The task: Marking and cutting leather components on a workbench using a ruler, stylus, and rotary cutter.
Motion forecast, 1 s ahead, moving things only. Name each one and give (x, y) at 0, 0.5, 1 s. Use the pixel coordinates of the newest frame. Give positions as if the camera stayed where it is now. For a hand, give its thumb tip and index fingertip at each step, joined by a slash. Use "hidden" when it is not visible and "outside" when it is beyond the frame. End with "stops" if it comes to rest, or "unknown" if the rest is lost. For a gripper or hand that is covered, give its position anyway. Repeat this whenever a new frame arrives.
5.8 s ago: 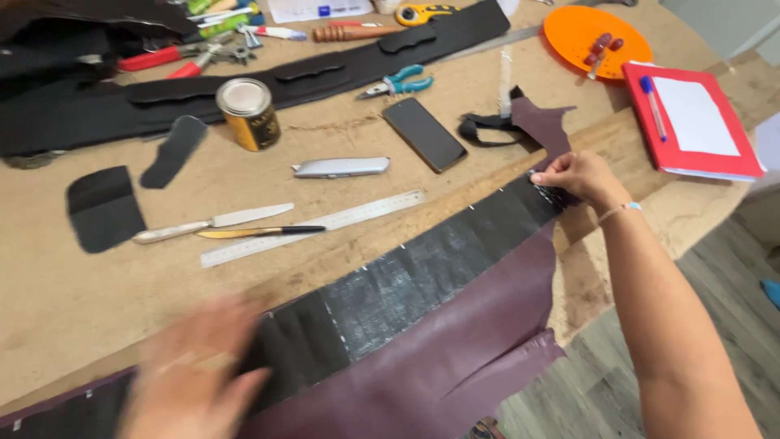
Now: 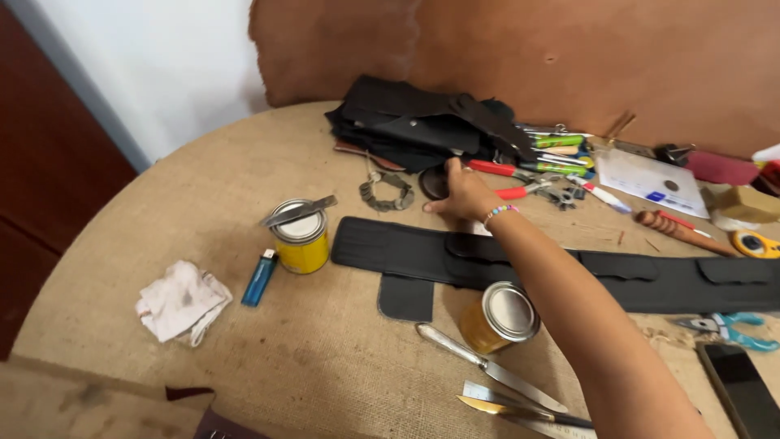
round dark metal weight: (435, 183) (482, 177) outside
right hand: (426, 213)/(449, 171) (478, 203)/(497, 160) outside

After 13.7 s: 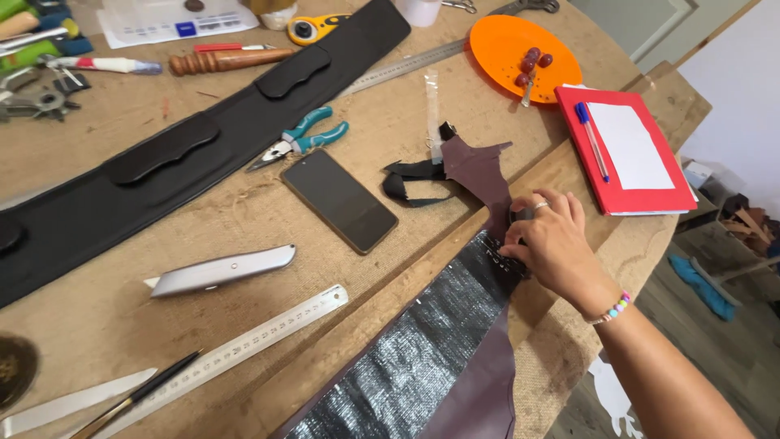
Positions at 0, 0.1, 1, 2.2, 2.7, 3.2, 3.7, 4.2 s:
round dark metal weight: (524, 223) (521, 220) (520, 222) (524, 217) (525, 217) (483, 258) (489, 263) (489, 263)
round dark metal weight: hidden hidden hidden hidden (542, 214) (497, 256) (509, 277) outside
right hand: (502, 255)/(510, 250) (498, 251)/(510, 247) (498, 247)/(506, 246) (499, 241)/(511, 219) (514, 236)/(554, 197) (475, 288)/(498, 233) (482, 303)/(522, 251) outside/(364, 388)

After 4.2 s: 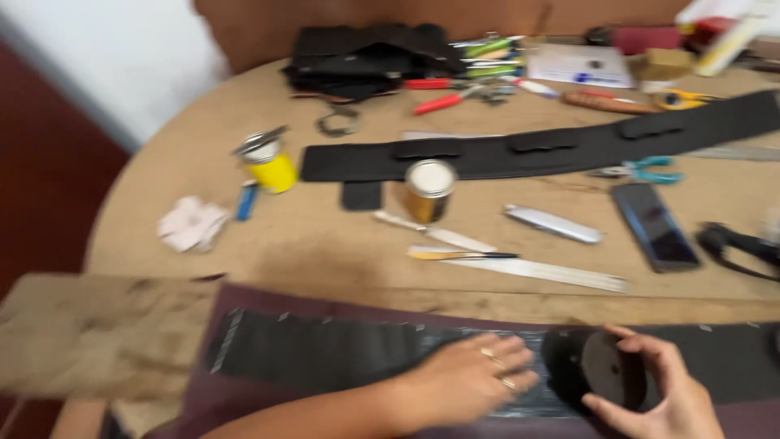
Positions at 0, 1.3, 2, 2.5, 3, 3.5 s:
long glossy black pattern strip: (530, 372) (554, 350) (449, 347) stops
round dark metal weight: (613, 370) (242, 350) (239, 344) (267, 324) (267, 324) hidden
left hand: (508, 394)/(532, 378) (233, 318)/(223, 299) (238, 307)/(227, 287) unknown
right hand: (589, 401)/(625, 350) (247, 387)/(259, 326) (259, 361)/(253, 316) (463, 394)/(520, 328) (340, 382)/(325, 370) (490, 269)/(494, 252)

